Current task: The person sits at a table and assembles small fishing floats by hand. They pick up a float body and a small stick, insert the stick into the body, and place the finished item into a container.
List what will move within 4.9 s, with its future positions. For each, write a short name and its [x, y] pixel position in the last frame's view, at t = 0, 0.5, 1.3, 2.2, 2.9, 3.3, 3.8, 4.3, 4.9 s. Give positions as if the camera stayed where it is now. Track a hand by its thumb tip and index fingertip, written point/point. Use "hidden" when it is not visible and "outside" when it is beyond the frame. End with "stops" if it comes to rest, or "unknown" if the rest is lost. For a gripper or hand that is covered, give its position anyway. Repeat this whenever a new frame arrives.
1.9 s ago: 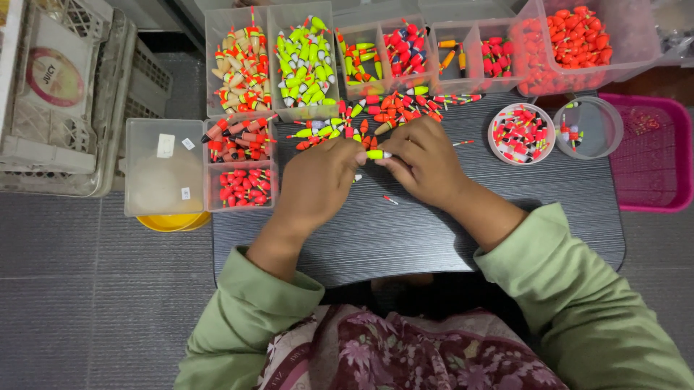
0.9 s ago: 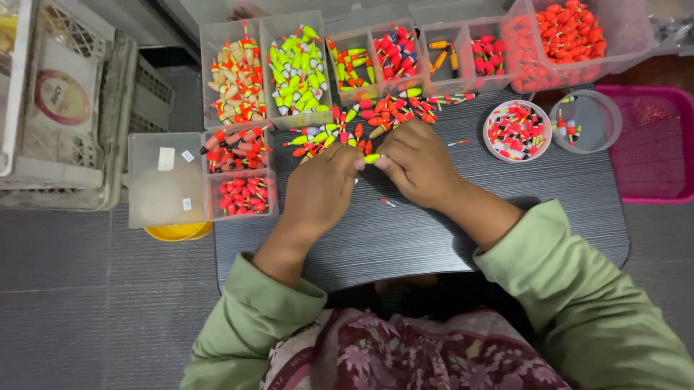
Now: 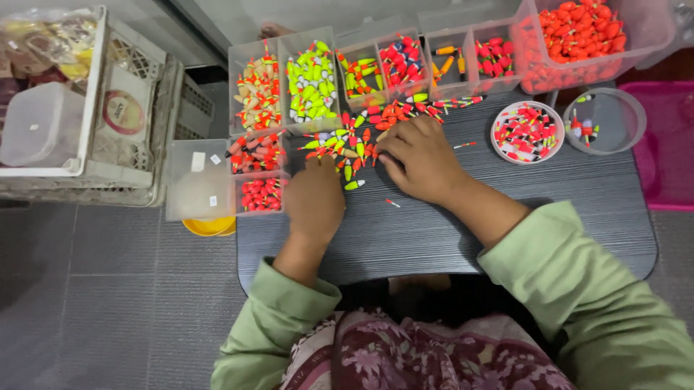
left hand: [336, 179]/[326, 172] [371, 158]/[362, 150] [367, 157]/[369, 150] [360, 154]/[355, 140] [362, 153]/[353, 139] [366, 157]/[366, 144] [364, 157]/[366, 146] [364, 158]/[364, 145] [361, 151]/[363, 140]
right hand: [380, 157]/[378, 148] [381, 148]/[379, 143] [387, 149]/[382, 152] [387, 144]/[383, 145] [384, 147]/[382, 147] [385, 151]/[383, 153] stops

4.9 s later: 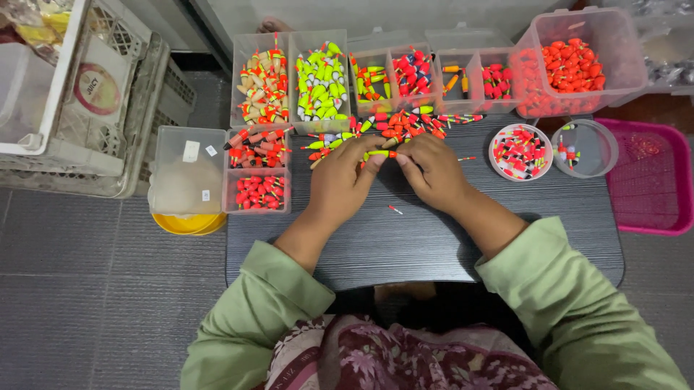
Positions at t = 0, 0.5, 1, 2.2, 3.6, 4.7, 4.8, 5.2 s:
slim yellow and orange float: [381, 154] [383, 154] [386, 154] [408, 146] [404, 322] [467, 296] [607, 244] [608, 224]
left hand: [382, 154]/[382, 142] [381, 154]/[386, 142] [376, 153]/[377, 151] [356, 249]/[348, 227] [390, 209]/[360, 165] [278, 253]/[231, 236] [228, 247]/[176, 251] [245, 249]/[226, 241]
right hand: [398, 157]/[394, 157] [399, 155]/[395, 158] [398, 156]/[394, 158] [411, 138]/[412, 135] [420, 333]/[424, 331] [492, 304]/[478, 313] [623, 263]/[612, 264] [618, 240]/[617, 246]

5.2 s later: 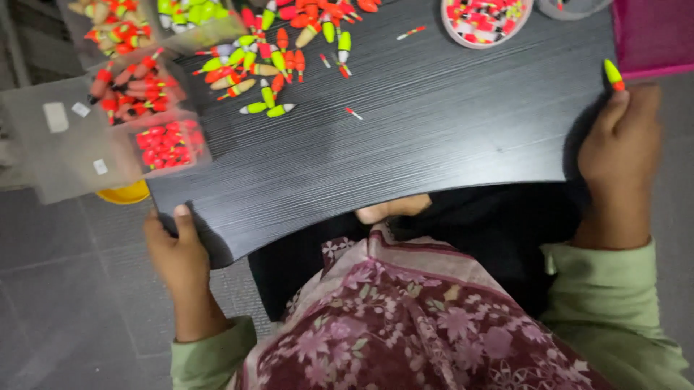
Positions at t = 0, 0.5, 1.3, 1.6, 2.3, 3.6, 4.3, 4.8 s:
slim yellow and orange float: [614, 76] [614, 80] [312, 56] [299, 22] hidden hidden hidden hidden
dark grey lap table: [374, 100] [370, 97] [358, 99] stops
yellow float with white tip: hidden hidden hidden hidden hidden [235, 38] [286, 59] [289, 46]
left hand: [180, 210]/[160, 205] [177, 215]/[165, 212] [305, 65]/[300, 48] [284, 46]/[262, 19] [249, 63]/[218, 36] [226, 53]/[221, 30] [291, 61]/[284, 55] [274, 56]/[276, 44]
right hand: [624, 96]/[623, 103] [623, 101]/[619, 110] [334, 47]/[341, 70] [327, 18]/[326, 32] outside [260, 47]/[261, 29] [300, 55]/[309, 74] [308, 39]/[313, 66]

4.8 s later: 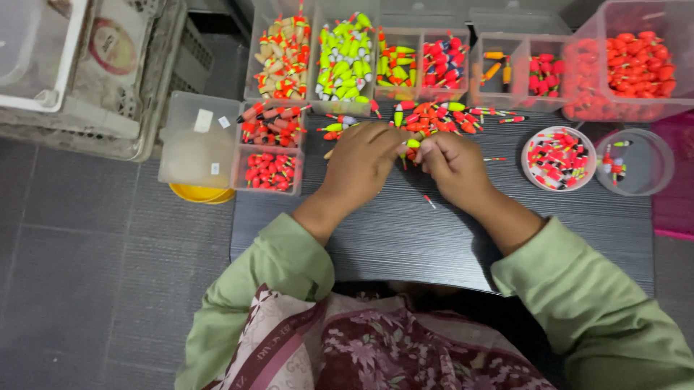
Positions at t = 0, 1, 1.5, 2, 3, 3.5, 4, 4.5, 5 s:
left hand: [404, 148]/[407, 140] [408, 143]/[410, 137] [416, 149]/[418, 135] [414, 151]/[409, 141] [357, 100]/[346, 72] [399, 152]/[401, 151] [404, 154]/[403, 145] [404, 154]/[404, 142] [397, 140]/[402, 143]
right hand: [425, 143]/[418, 161] [425, 142]/[422, 138] [422, 142]/[422, 141] [421, 140]/[422, 149] [399, 163]/[410, 151] [413, 148]/[411, 145] [416, 144]/[423, 154] [423, 144]/[414, 158] [422, 137]/[414, 157]

